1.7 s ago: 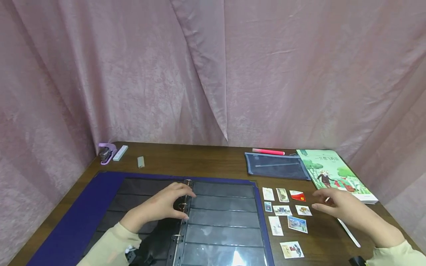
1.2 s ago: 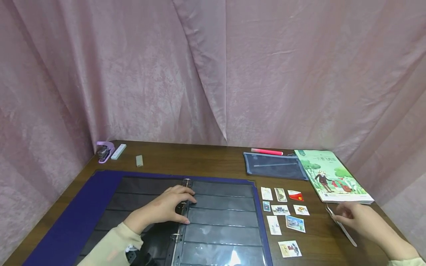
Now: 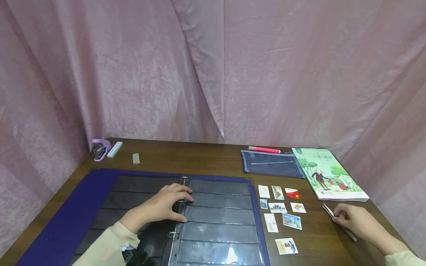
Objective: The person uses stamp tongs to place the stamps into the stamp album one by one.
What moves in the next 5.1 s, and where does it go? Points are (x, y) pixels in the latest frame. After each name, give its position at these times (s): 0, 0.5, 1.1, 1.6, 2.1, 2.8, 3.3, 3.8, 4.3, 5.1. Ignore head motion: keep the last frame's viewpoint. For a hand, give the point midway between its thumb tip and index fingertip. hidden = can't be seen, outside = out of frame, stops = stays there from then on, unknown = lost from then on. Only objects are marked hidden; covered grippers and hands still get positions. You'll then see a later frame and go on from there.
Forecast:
metal stamp tongs: (337, 221) (336, 214) (341, 216) (324, 202) (303, 192) (287, 187) (283, 186) (281, 189) (278, 188) (280, 184)
left hand: (189, 210) (190, 210) (199, 216) (197, 220) stops
right hand: (331, 218) (332, 215) (335, 215) (321, 203) (299, 193) (283, 188) (281, 188) (279, 189) (276, 189) (278, 185)

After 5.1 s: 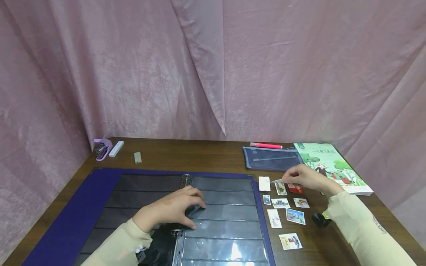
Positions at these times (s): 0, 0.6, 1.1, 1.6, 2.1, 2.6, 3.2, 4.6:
metal stamp tongs: (282, 180) (277, 180) (264, 183) (253, 186) (241, 188) (234, 188) (227, 195) (223, 198)
white stamp with pale drawing: (264, 183) (258, 182) (244, 186) (232, 189) (222, 191) (215, 190) (208, 197) (206, 208)
left hand: (200, 217) (199, 210) (199, 211) (198, 213) (198, 213) (199, 207) stops
right hand: (280, 181) (275, 182) (263, 185) (251, 187) (239, 189) (233, 188) (225, 195) (223, 198)

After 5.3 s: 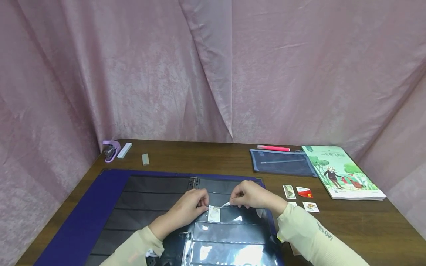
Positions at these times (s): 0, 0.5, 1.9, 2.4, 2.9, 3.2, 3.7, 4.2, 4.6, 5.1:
metal stamp tongs: (230, 203) (237, 195) (278, 181) (295, 182) (306, 184) (309, 186) stops
right hand: (229, 202) (236, 195) (277, 183) (293, 182) (304, 185) stops

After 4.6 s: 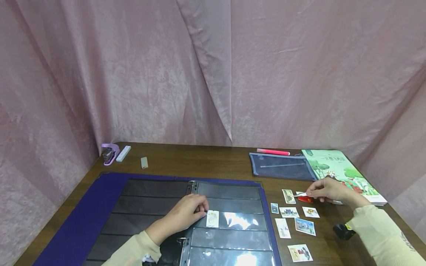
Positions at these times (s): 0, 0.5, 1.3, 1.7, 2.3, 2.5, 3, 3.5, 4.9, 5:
metal stamp tongs: (306, 194) (307, 193) (294, 188) (278, 191) (257, 194) (252, 195) (246, 200) stops
olive-green picture stamp: (289, 197) (289, 194) (275, 188) (259, 193) (238, 197) (233, 198) (228, 205) (227, 209) (228, 217) (229, 217)
right hand: (304, 194) (305, 192) (293, 188) (277, 191) (255, 195) (251, 195) (244, 200) stops

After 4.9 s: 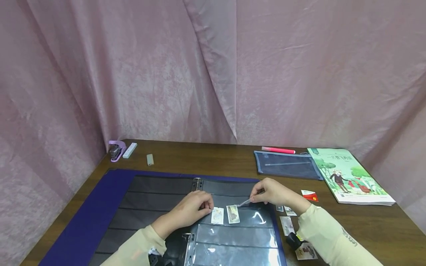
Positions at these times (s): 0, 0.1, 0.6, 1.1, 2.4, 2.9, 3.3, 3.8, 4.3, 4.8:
metal stamp tongs: (250, 200) (250, 201) (251, 202) (253, 202) (297, 186) (318, 189) (326, 192) (331, 195) (332, 196) (335, 196)
right hand: (249, 200) (249, 200) (250, 202) (252, 201) (295, 187) (316, 190) (325, 193) (329, 195) (330, 196) (334, 196)

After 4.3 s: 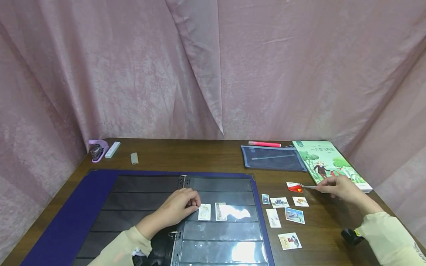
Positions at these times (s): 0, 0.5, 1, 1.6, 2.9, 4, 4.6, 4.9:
metal stamp tongs: (315, 188) (318, 187) (317, 188) (314, 189) (307, 182) (274, 187) (263, 190) (260, 193)
red and white stamp: (294, 188) (294, 188) (294, 188) (294, 188) (285, 183) (253, 191) (242, 195) (240, 198)
right hand: (314, 188) (317, 187) (317, 187) (314, 188) (307, 182) (272, 187) (262, 190) (259, 192)

